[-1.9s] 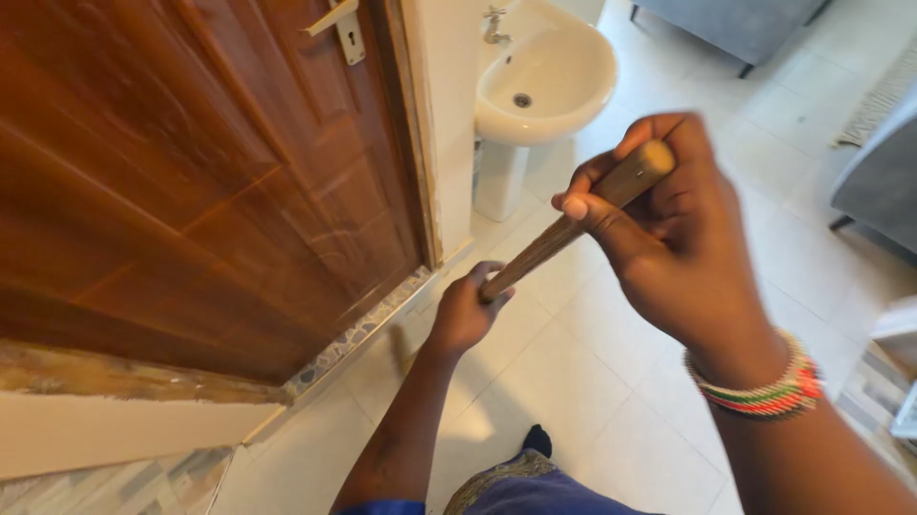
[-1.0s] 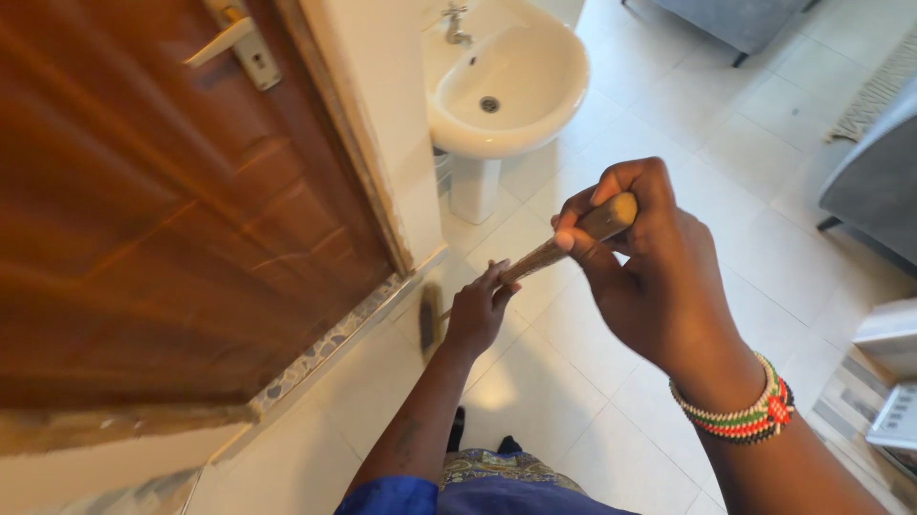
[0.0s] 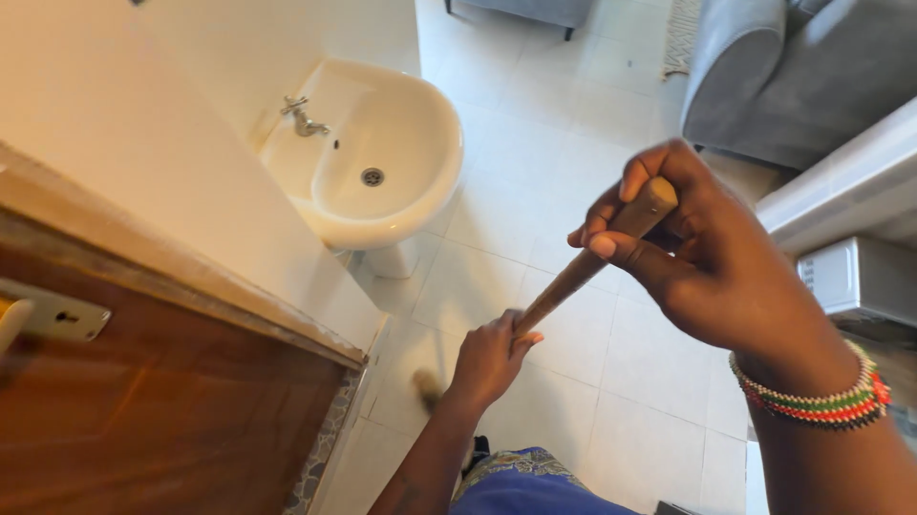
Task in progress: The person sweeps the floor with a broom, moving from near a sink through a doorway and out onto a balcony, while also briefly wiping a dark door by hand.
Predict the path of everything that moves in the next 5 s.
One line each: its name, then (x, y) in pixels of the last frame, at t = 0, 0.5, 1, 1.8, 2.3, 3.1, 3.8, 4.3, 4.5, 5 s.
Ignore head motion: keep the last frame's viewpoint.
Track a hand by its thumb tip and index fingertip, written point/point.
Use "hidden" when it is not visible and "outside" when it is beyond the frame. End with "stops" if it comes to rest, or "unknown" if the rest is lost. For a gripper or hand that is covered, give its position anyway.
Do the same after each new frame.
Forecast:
wooden-handled broom: (552, 298) (565, 248) (495, 271) (630, 237) (593, 260) (786, 370) outside outside outside (876, 262)
left hand: (540, 337)/(521, 324) (546, 273)/(527, 274) (485, 317)/(464, 316) (591, 295)/(576, 284) (574, 270)/(567, 258) (713, 370)/(695, 353) outside outside outside (779, 290)/(801, 275)
right hand: (604, 246)/(629, 204) (633, 226)/(662, 171) (524, 207)/(542, 170) (727, 118)/(790, 45) (662, 263)/(691, 255) outside unknown

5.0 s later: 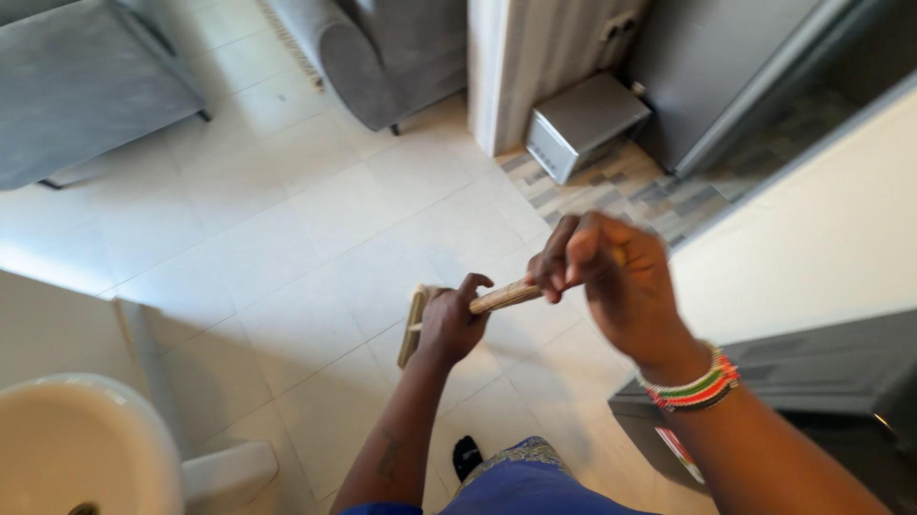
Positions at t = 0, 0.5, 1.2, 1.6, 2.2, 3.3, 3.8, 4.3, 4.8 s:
wooden-handled broom: (496, 299) (430, 313) (332, 293) (533, 156) (646, 133) (553, 64) (375, 87) (203, 83) (120, 195)
left hand: (487, 308)/(488, 286) (457, 313)/(458, 291) (350, 283)/(354, 283) (523, 193)/(519, 191) (650, 180)/(637, 182) (552, 122)/(546, 113) (399, 136)/(402, 126) (268, 132)/(269, 122) (208, 237)/(203, 252)
right hand: (592, 248)/(579, 278) (439, 200)/(428, 231) (323, 270)/(345, 271) outside outside/(702, 21) outside outside outside outside

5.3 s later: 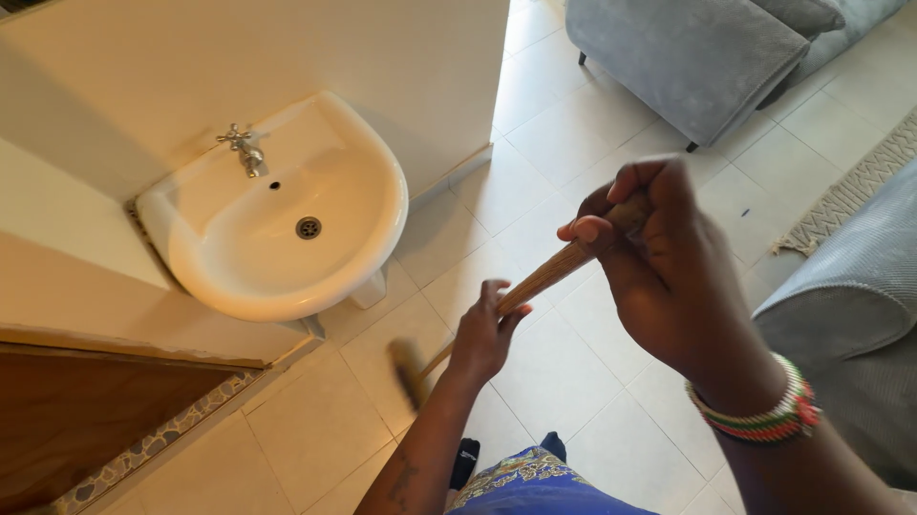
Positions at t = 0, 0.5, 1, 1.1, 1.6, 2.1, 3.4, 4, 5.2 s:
wooden-handled broom: (530, 286) (628, 236) (636, 274) (617, 276) (669, 249) (530, 303) (824, 265) outside (549, 72)
left hand: (527, 307)/(503, 288) (593, 268)/(576, 239) (603, 301)/(590, 289) (587, 290)/(573, 279) (608, 279)/(590, 264) (517, 305)/(502, 292) (731, 274)/(718, 266) (846, 333)/(822, 312) (521, 156)/(507, 147)
right hand: (586, 226)/(616, 207) (742, 181)/(811, 127) (718, 242)/(762, 234) (708, 260)/(747, 259) (839, 194)/outside (597, 297)/(627, 278) outside outside outside

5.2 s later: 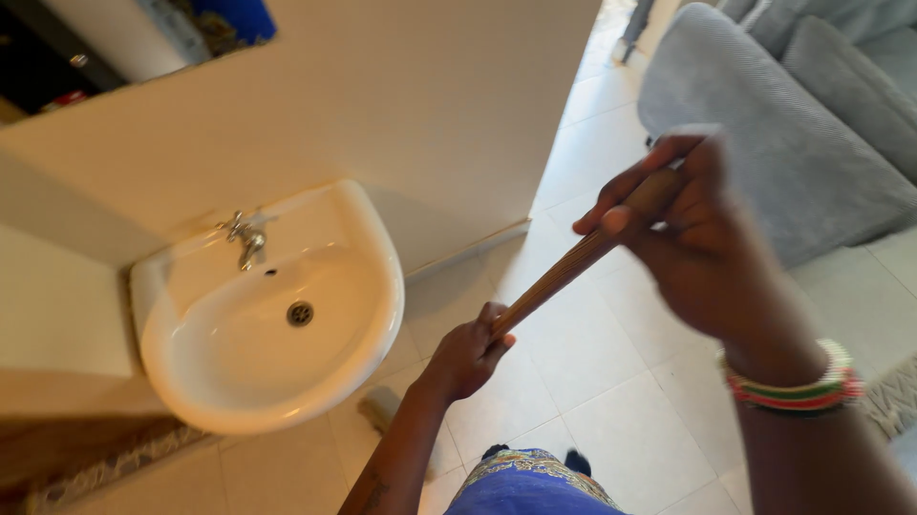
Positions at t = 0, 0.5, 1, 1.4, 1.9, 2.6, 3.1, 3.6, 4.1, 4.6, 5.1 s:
wooden-handled broom: (547, 286) (576, 270) (733, 230) (680, 296) (577, 377) outside outside outside hidden outside hidden
left hand: (512, 336)/(501, 315) (564, 291)/(549, 266) (656, 279)/(635, 256) (629, 282)/(604, 259) (557, 359)/(514, 340) outside outside outside outside outside outside
right hand: (608, 218)/(649, 166) (622, 239)/(651, 209) (912, 122)/outside (813, 275)/(838, 257) (678, 383)/(689, 384) unknown

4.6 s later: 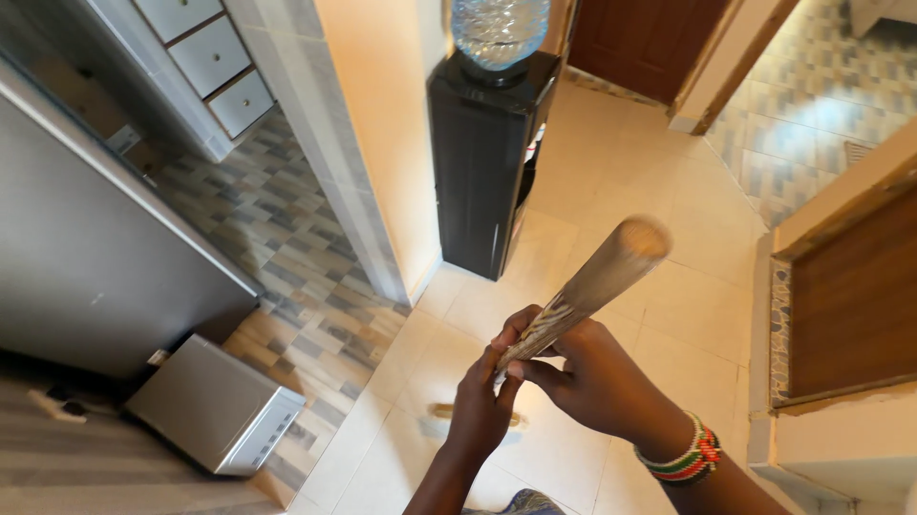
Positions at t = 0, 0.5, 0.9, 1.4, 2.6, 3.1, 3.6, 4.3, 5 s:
wooden-handled broom: (552, 320) (488, 316) (358, 316) (347, 335) (325, 432) outside outside outside outside
left hand: (522, 369)/(506, 338) (469, 346)/(463, 330) (367, 315)/(363, 308) (357, 348)/(346, 331) (351, 401)/(345, 396) outside outside outside outside
right hand: (511, 368)/(505, 347) (449, 334)/(446, 312) (342, 348)/(369, 338) (330, 334)/(342, 342) (287, 457)/(322, 458) outside outside unknown

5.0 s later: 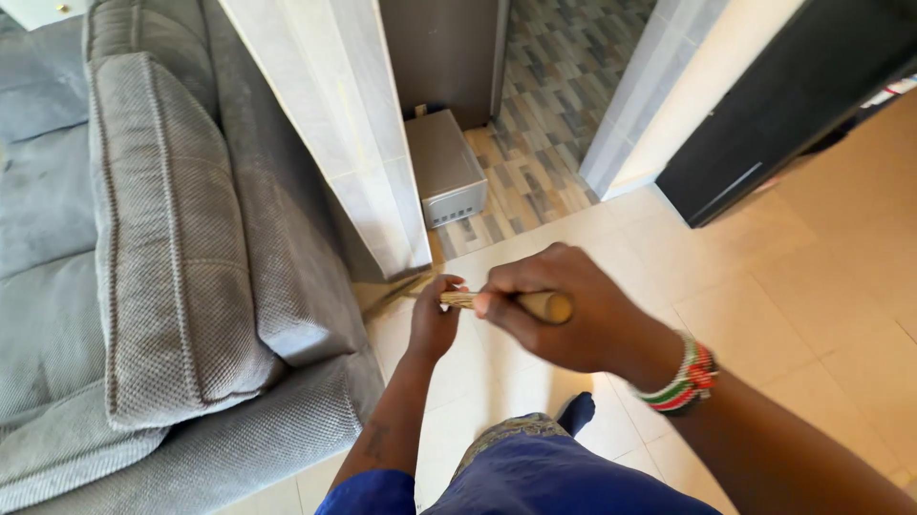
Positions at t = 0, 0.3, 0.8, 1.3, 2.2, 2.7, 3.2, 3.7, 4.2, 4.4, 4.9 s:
wooden-handled broom: (458, 299) (557, 325) (599, 277) (715, 264) (880, 320) (721, 342) (608, 483) outside outside outside outside
left hand: (462, 297)/(462, 284) (559, 337)/(556, 329) (569, 285)/(567, 255) (666, 288)/(646, 253) (832, 345)/(821, 333) (675, 342)/(663, 337) (576, 449)/(564, 444) outside outside outside/(548, 483) outside
right hand: (475, 308)/(483, 311) (592, 297)/(598, 316) (682, 285)/(696, 293) (838, 265)/(831, 277) outside (844, 325)/(822, 361) outside outside outside outside outside

